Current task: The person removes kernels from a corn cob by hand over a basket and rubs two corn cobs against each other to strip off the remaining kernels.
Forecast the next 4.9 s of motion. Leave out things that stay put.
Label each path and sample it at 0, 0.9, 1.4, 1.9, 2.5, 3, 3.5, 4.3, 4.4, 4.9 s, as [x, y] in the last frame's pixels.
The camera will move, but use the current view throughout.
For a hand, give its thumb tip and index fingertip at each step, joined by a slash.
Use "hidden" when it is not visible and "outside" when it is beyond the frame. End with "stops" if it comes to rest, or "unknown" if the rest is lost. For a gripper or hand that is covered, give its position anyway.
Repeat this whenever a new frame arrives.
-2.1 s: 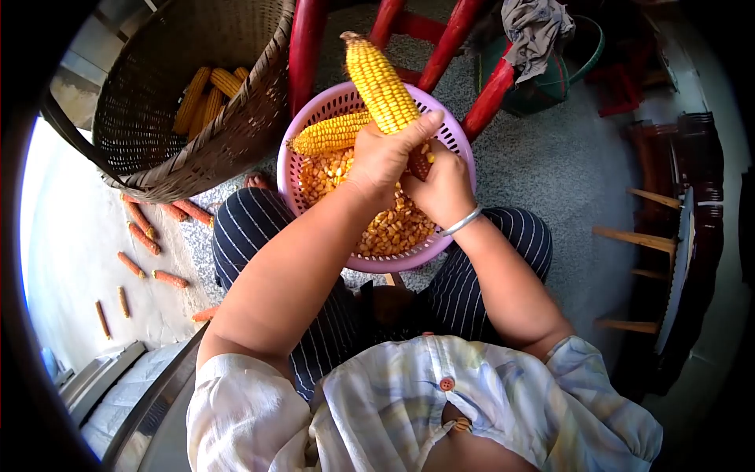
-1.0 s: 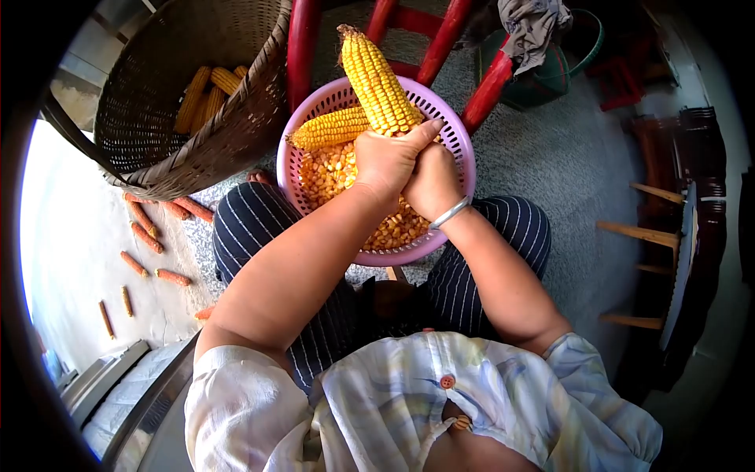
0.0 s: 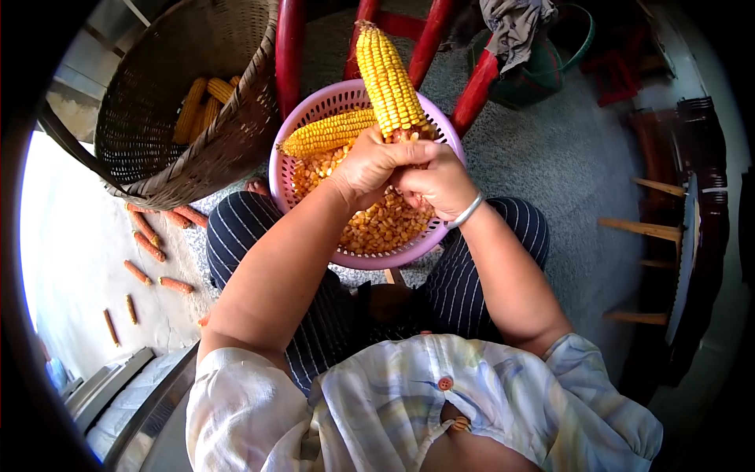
partly shelled yellow corn cob: [396, 106] [390, 111] [382, 114] [380, 109] [383, 110] [385, 108] [381, 108] [376, 112] stops
left hand: [434, 148]/[429, 135] [427, 151]/[436, 139] [416, 134]/[412, 127] [419, 120]/[411, 118] [414, 116]/[412, 114] [418, 134]/[412, 123] [417, 140]/[418, 125] [415, 144]/[412, 129] [420, 146]/[417, 133] [411, 137]/[414, 123]
right hand: [398, 182]/[390, 168] [394, 190]/[389, 170] [399, 174]/[397, 152] [401, 161]/[403, 139] [403, 161]/[407, 140] [401, 159]/[403, 136] [395, 183]/[383, 160] [389, 175]/[379, 157] [389, 179]/[380, 164] [390, 189]/[382, 169]

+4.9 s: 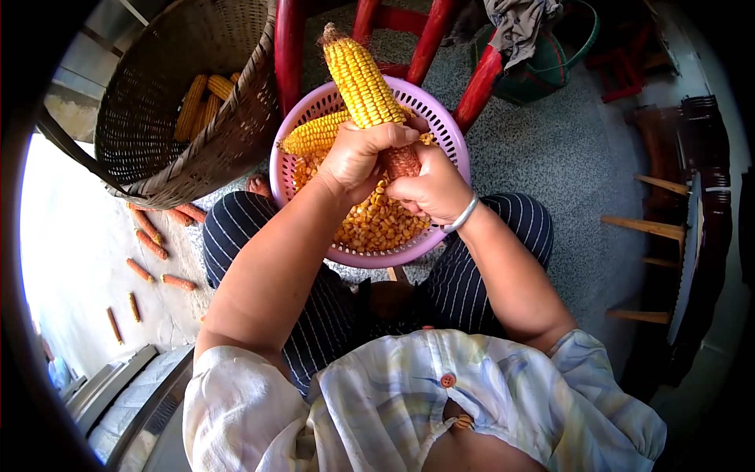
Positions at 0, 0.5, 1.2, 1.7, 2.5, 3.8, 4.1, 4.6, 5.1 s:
left hand: [413, 135]/[415, 120] [416, 138]/[419, 138] [426, 141]/[416, 136] [414, 127]/[406, 124] [409, 128]/[403, 123] [415, 140]/[413, 129] [428, 144]/[424, 130] [416, 140]/[414, 138] [401, 121]/[402, 120]
right hand: [392, 188]/[383, 168] [382, 188]/[379, 173] [382, 187]/[377, 171] [377, 187]/[373, 176] [379, 184]/[377, 174] [382, 197]/[380, 187] [387, 200]/[388, 200] [379, 203]/[390, 205] [378, 195]/[375, 189]

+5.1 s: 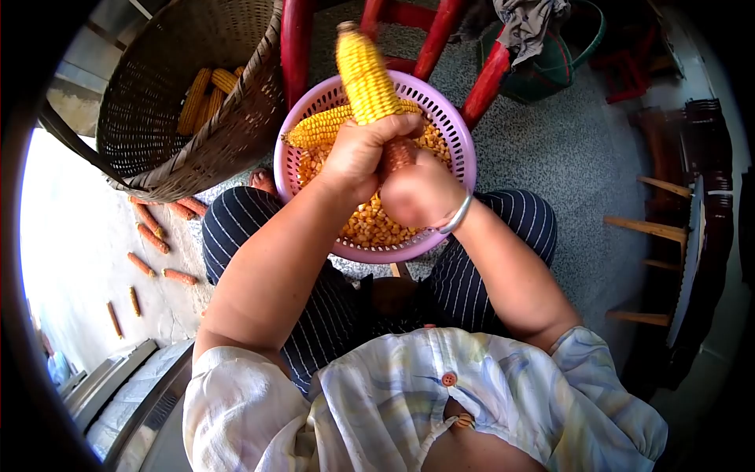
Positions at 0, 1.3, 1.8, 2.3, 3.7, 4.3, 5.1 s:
partly shelled yellow corn cob: [380, 113] [385, 120] [381, 120] [377, 114] [380, 121] [378, 126] [388, 126]
left hand: [410, 116]/[410, 114] [421, 145]/[426, 136] [414, 131]/[412, 129] [394, 107]/[409, 103] [419, 139]/[424, 139] [409, 130]/[406, 126] [420, 144]/[424, 149]
right hand: [384, 190]/[382, 183] [396, 208]/[385, 203] [380, 174]/[381, 175] [390, 210]/[399, 216] [381, 195]/[375, 187] [374, 201]/[371, 191] [392, 207]/[387, 195]

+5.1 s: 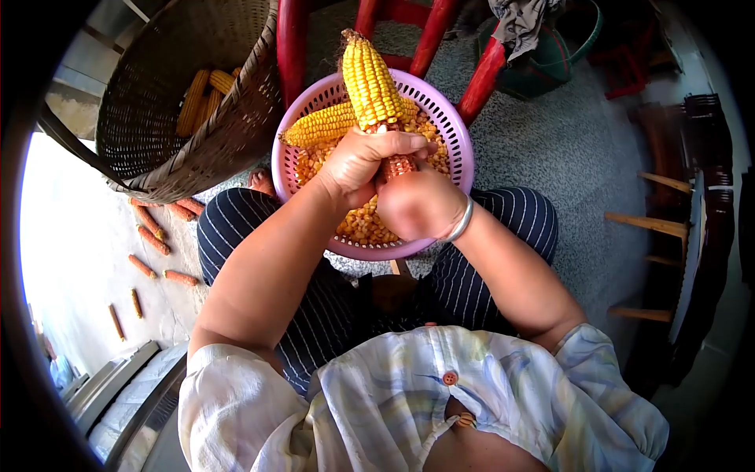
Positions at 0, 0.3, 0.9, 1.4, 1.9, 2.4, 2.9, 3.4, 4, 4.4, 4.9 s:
partly shelled yellow corn cob: [383, 123] [387, 119] [377, 127] [389, 129] [401, 166] [411, 152] [405, 149] [399, 148] [416, 144] [413, 149] [419, 148]
left hand: [415, 140]/[419, 145] [416, 123]/[411, 116] [408, 124]/[403, 122] [426, 142]/[425, 139] [434, 164]/[427, 151] [414, 137]/[423, 150] [409, 128]/[420, 141] [418, 151]/[389, 149] [415, 122]/[427, 152] [425, 150]/[412, 136] [403, 116]/[419, 134]
right hand: [389, 204]/[384, 191] [382, 184]/[379, 167] [376, 188]/[371, 172] [383, 208]/[371, 198] [410, 91]/[399, 89] [411, 65]/[401, 69] [421, 74]/[401, 79] [407, 76]/[405, 78] [441, 70]/[422, 70] [421, 75]/[413, 76] [445, 68]/[432, 70]

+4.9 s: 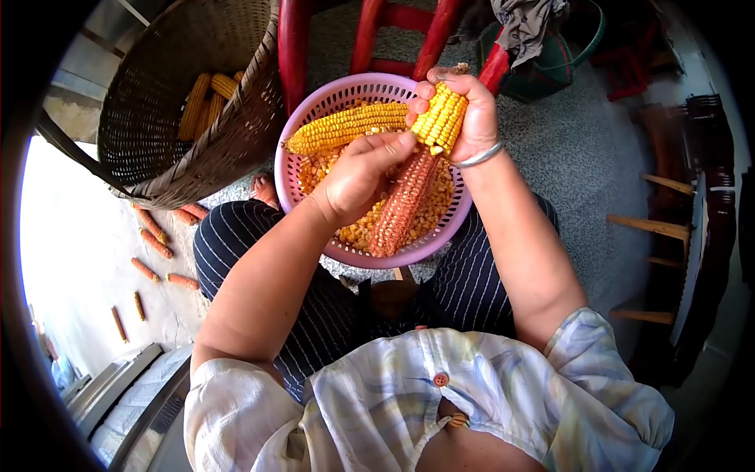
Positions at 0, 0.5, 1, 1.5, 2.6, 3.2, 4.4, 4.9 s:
partly shelled yellow corn cob: [423, 159] [426, 164] [424, 165] [419, 162] [407, 155] stops
left hand: [407, 127]/[423, 144] [421, 156]/[433, 166] [428, 164]/[434, 161] [423, 147]/[428, 158] [425, 140]/[422, 155] [433, 148]/[422, 154] [432, 157]/[404, 153] [422, 143]/[422, 154]
right hand: [450, 78]/[436, 80] [461, 83]/[440, 77] [460, 87]/[438, 82] [452, 82]/[433, 79] [440, 86]/[435, 80] [441, 87]/[434, 83] [439, 88]/[431, 81] [447, 86]/[440, 80]

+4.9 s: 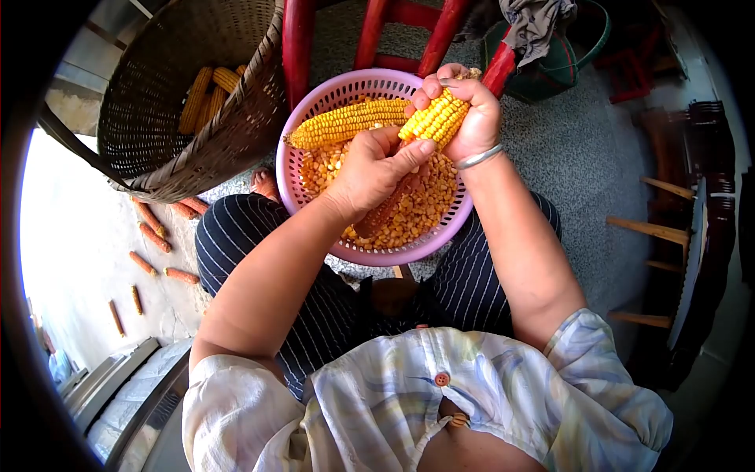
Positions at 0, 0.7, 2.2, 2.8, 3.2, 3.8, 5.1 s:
partly shelled yellow corn cob: [415, 151] [414, 145] [422, 160] [423, 166] [435, 170] [439, 170] [432, 171]
left hand: [427, 140]/[427, 151] [413, 126]/[408, 147] [414, 126]/[431, 149] [413, 130]/[430, 153] [425, 147]/[440, 160] [421, 136]/[438, 154] [439, 158]/[439, 159]
right hand: [455, 83]/[447, 77] [438, 85]/[434, 82] [439, 86]/[428, 81] [447, 90]/[433, 85] [466, 90]/[451, 84] [473, 95]/[456, 89] [455, 95]/[440, 91]

